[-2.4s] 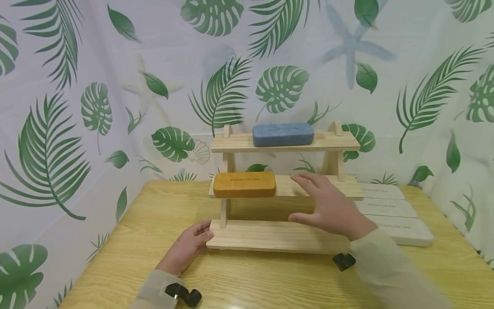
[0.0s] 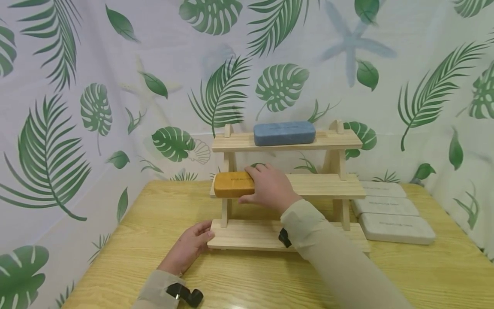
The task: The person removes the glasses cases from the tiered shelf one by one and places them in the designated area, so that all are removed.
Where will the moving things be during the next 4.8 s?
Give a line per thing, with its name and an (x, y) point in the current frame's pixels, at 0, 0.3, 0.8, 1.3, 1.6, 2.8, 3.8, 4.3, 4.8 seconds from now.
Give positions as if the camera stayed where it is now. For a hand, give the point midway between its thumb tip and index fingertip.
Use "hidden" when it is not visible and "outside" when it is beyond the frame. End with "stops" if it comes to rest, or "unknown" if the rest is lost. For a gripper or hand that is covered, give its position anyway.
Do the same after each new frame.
orange glasses case: (245, 184) (245, 185) (248, 188) (253, 194) (258, 196) (281, 207) (308, 212) (325, 214) (340, 221)
right hand: (249, 183) (250, 184) (253, 187) (258, 191) (262, 194) (285, 205) (309, 208) (325, 212) (338, 217)

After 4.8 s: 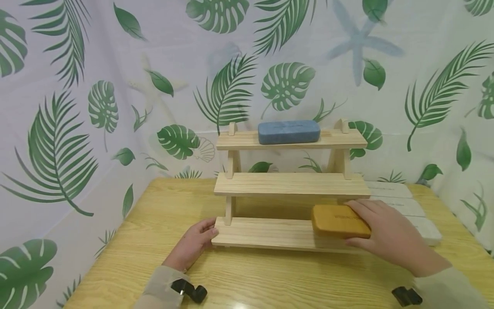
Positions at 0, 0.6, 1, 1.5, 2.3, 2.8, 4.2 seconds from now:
orange glasses case: (345, 221) (381, 233) (403, 239) (409, 248) (408, 250) (408, 251) (446, 255)
right hand: (342, 217) (376, 228) (396, 234) (402, 240) (399, 243) (396, 242) (372, 205)

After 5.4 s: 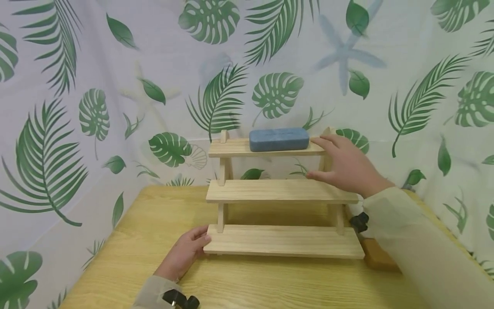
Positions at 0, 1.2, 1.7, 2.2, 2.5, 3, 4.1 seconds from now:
blue glasses case: (279, 139) (279, 139) (278, 140) (279, 140) (278, 141) (279, 143) (288, 151)
right hand: (311, 157) (287, 141) (284, 142) (285, 143) (285, 144) (286, 145) (295, 154)

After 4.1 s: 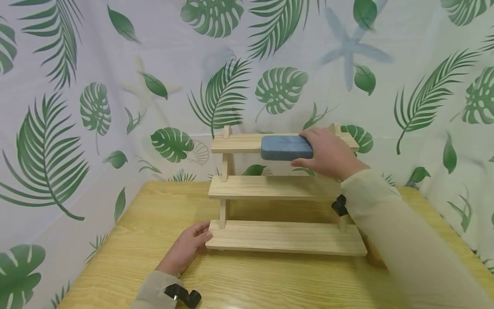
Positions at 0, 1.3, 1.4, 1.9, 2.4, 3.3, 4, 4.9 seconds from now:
blue glasses case: (292, 148) (327, 186) (331, 189) (351, 213) (371, 232) (406, 262) (414, 271) (413, 281)
right hand: (299, 151) (334, 185) (337, 188) (353, 207) (369, 225) (399, 253) (407, 260) (406, 269)

